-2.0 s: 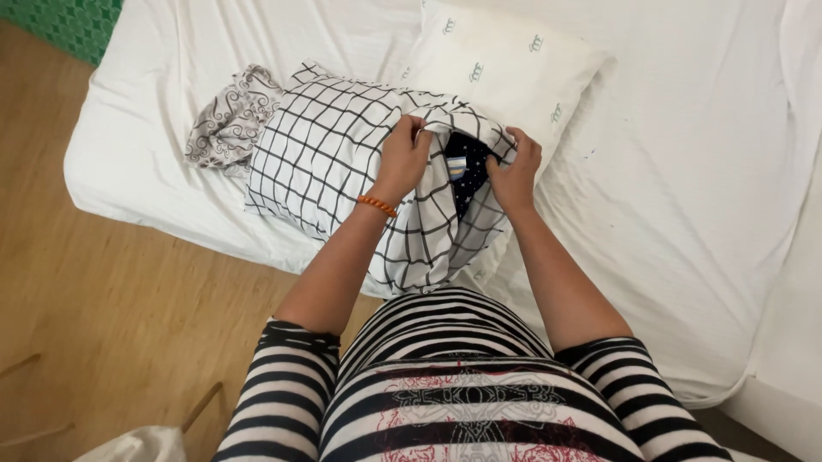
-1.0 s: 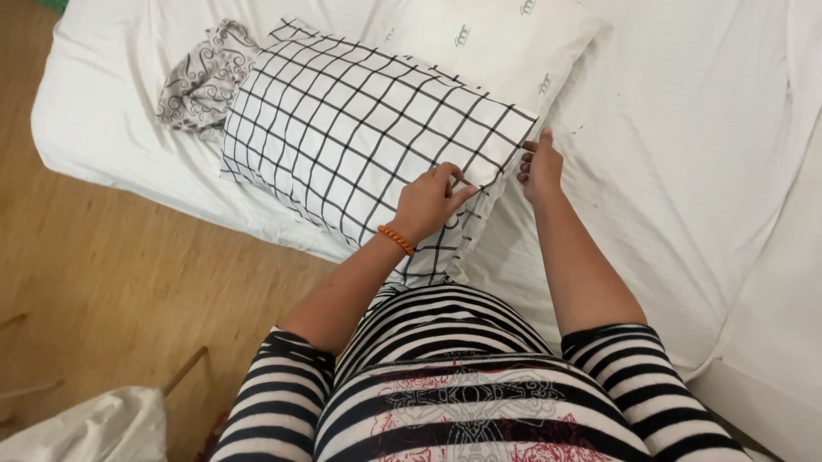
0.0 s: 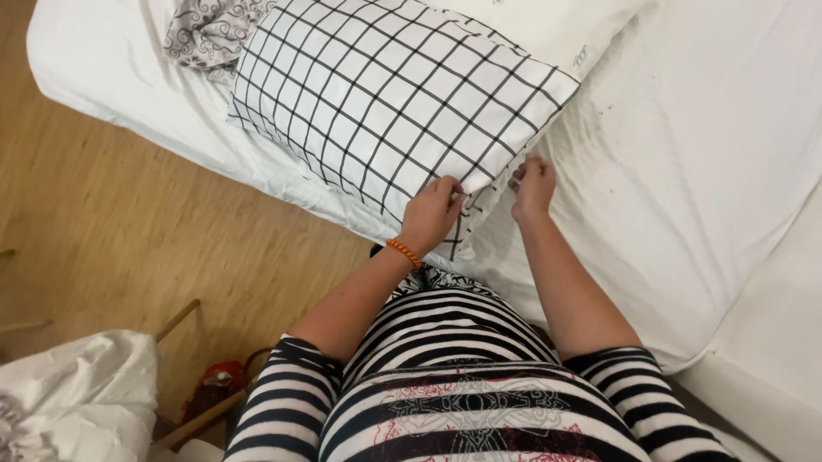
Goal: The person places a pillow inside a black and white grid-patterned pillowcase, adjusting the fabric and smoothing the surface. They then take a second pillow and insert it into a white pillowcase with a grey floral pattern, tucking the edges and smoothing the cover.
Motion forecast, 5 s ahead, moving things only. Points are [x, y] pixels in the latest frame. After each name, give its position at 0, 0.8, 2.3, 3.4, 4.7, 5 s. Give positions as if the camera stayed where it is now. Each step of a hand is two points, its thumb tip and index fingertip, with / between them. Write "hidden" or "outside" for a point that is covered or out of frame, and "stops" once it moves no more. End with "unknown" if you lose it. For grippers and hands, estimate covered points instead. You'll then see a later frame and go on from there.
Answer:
pillow in black and white grid pillowcase: [396, 109] [387, 85] [384, 80] [328, 63] [236, 45] [261, 43]
left hand: [461, 197]/[455, 189] [436, 202]/[434, 200] [448, 207]/[446, 170] [350, 136]/[360, 110] [195, 99]/[175, 91] [256, 60]/[222, 25]
right hand: [533, 153]/[525, 159] [496, 185]/[485, 181] [473, 202]/[477, 198] [433, 135]/[453, 108] [317, 47]/[333, 55] [333, 47]/[330, 44]

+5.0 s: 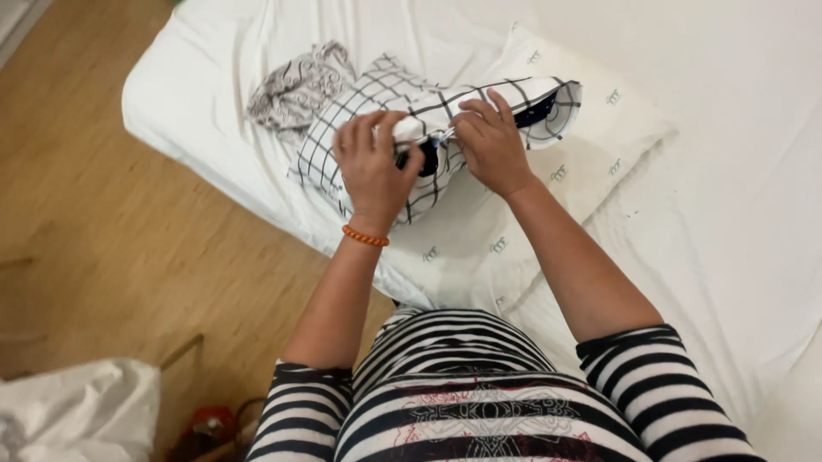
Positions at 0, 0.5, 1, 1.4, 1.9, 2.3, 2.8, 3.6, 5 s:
pillow in black and white grid pillowcase: [411, 128] [409, 137] [439, 139] [446, 147] [439, 150] [427, 146] [424, 156] [444, 172] [468, 157]
left hand: [411, 140]/[400, 114] [419, 119]/[422, 139] [500, 209]/[490, 176] [488, 194]/[490, 183] [488, 198]/[494, 188] [483, 199]/[488, 188] [483, 211]/[489, 205] [536, 254]/[534, 242] [504, 228]/[513, 207]
right hand: [457, 137]/[458, 135] [464, 156]/[461, 148] [523, 179]/[526, 158] [541, 200]/[542, 183] [560, 152]/[541, 152] [564, 142]/[534, 136] [584, 212]/[578, 202] [586, 199]/[577, 195] [557, 217]/[575, 198]

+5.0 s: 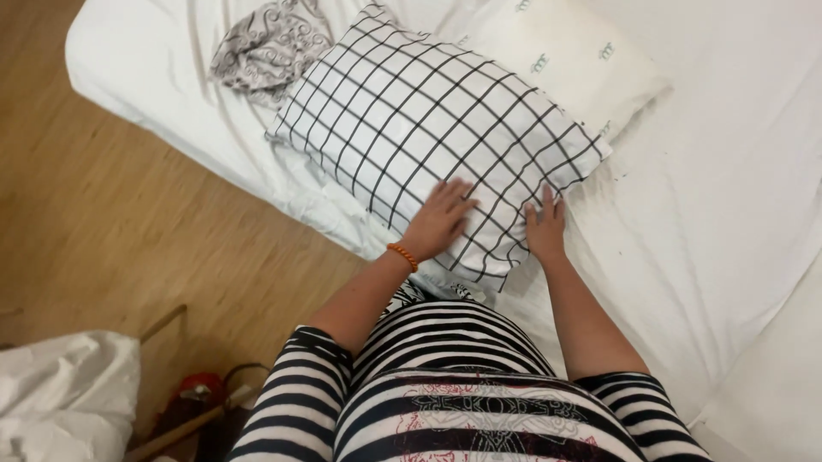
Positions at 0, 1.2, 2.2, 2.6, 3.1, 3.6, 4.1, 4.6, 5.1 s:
pillow in black and white grid pillowcase: [434, 141] [441, 97] [592, 109] [529, 143] [544, 152] [524, 157] [508, 157] [507, 160] [523, 160]
left hand: [469, 221]/[478, 200] [368, 136]/[372, 146] [425, 96]/[442, 89] [414, 189]/[410, 192] [466, 154]/[435, 112] [470, 176]/[458, 132] [400, 71]/[380, 78] [395, 99]/[387, 100] [450, 158]/[436, 119]
right hand: [528, 206]/[547, 185] [487, 164]/[474, 171] [769, 210]/[765, 166] [626, 264]/[640, 265] [505, 154]/[523, 118] [508, 161]/[527, 134] [514, 110]/[537, 85] [476, 119]/[484, 91] [550, 181]/[572, 157]

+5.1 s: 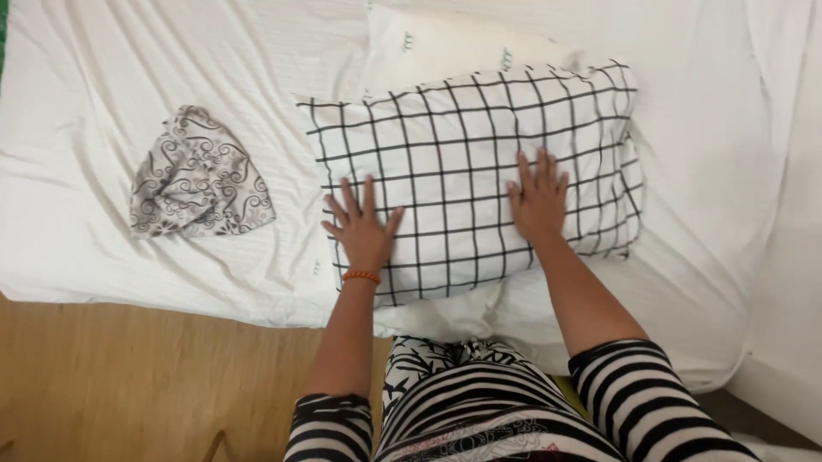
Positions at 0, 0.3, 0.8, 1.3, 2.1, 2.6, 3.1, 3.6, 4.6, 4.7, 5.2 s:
pillow in black and white grid pillowcase: [473, 180] [453, 165] [437, 146] [463, 144] [462, 154] [454, 163] [436, 166] [614, 64] [745, 98] [725, 116] [725, 116]
left hand: [403, 210]/[371, 179] [395, 220]/[371, 199] [422, 233]/[445, 239] [397, 189]/[411, 178] [408, 228]/[384, 235] [408, 221]/[386, 227] [430, 173]/[423, 172] [665, 25]/[660, 32] [658, 202]/[671, 175] [648, 196]/[658, 165] [519, 196]/[514, 156]
right hand: [507, 185]/[518, 154] [564, 198]/[584, 182] [574, 193]/[571, 189] [566, 237]/[551, 231] [494, 223]/[503, 193] [509, 155]/[521, 130] [544, 136]/[538, 131] outside [697, 198]/[744, 169] [672, 201]/[714, 165] [522, 208]/[527, 162]

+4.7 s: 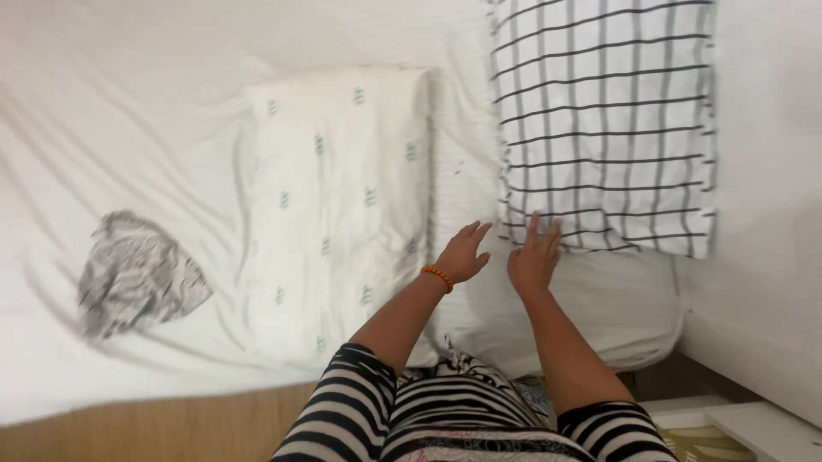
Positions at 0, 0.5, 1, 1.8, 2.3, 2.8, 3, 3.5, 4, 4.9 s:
white pillowcase with grey floral pattern: [139, 276] [139, 276] [139, 276] [139, 276] [139, 276] [142, 314] [145, 315] [126, 336] [180, 351] [193, 349]
left hand: [488, 256]/[489, 224] [352, 299]/[336, 263] [269, 335]/[240, 305] [223, 364]/[187, 355] [177, 383]/[145, 374] [155, 380]/[143, 363] [155, 378]/[149, 361] [143, 374]/[153, 364] [175, 384]/[181, 377] [163, 401]/[187, 393]
right hand: [518, 250]/[538, 212] [372, 300]/[357, 260] [312, 335]/[295, 297] [247, 357]/[215, 342] [199, 376]/[171, 363] [176, 360]/[184, 344] [167, 354]/[182, 342] [172, 385]/[173, 389] [208, 399]/[203, 402] [186, 422]/[189, 418]

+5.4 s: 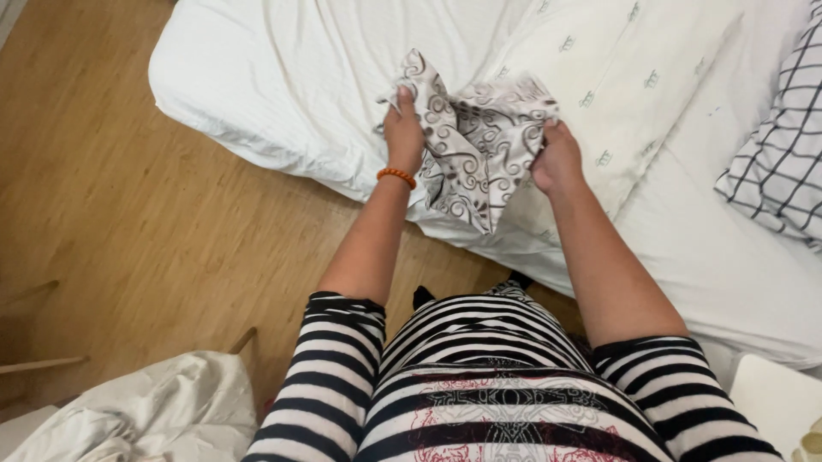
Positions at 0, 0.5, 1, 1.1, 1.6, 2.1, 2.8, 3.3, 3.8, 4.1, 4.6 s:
white pillowcase with grey floral pattern: [473, 144] [547, 4] [586, 59] [588, 60] [586, 56] [561, 58] [587, 48] [599, 35] [604, 37] [608, 35] [628, 71]
left hand: [404, 88]/[417, 102] outside [515, 165]/[515, 168] [533, 163]/[532, 167] [534, 165]/[529, 173] [525, 192]/[521, 189] [551, 127]/[550, 126] [602, 105]/[601, 109] [609, 107]/[599, 105] [579, 88]/[585, 69] [517, 20]/[526, 13]
right hand: [545, 121]/[536, 113] outside [627, 163]/[629, 153] [591, 162]/[578, 160] [536, 144]/[552, 131] [522, 162]/[524, 165] [599, 143]/[603, 143] [609, 118]/[616, 116] [624, 119]/[629, 94] [623, 111]/[623, 103] [771, 134]/[772, 126]

